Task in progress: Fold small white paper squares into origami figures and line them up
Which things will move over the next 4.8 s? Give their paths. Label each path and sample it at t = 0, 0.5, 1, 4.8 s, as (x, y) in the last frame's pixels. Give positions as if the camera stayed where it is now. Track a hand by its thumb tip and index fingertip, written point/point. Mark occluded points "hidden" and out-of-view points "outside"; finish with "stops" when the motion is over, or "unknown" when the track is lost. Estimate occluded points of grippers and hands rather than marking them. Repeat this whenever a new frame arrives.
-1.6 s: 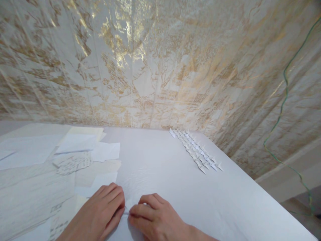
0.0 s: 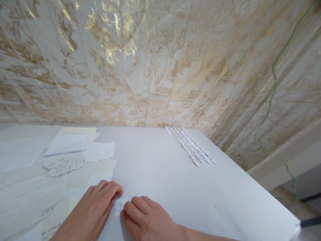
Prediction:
small white folded paper: (119, 207) (121, 205) (121, 209) (130, 210)
left hand: (113, 200)/(121, 202) (110, 206)/(121, 200) (113, 205)/(124, 203) unknown
right hand: (121, 226)/(123, 219) (121, 228)/(122, 218) (139, 220)/(130, 223) (132, 219)/(133, 220)

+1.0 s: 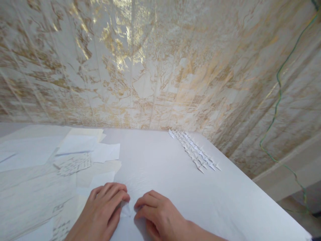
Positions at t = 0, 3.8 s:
small white folded paper: (126, 210) (135, 212)
right hand: (143, 222)/(135, 225) (136, 221)/(137, 221)

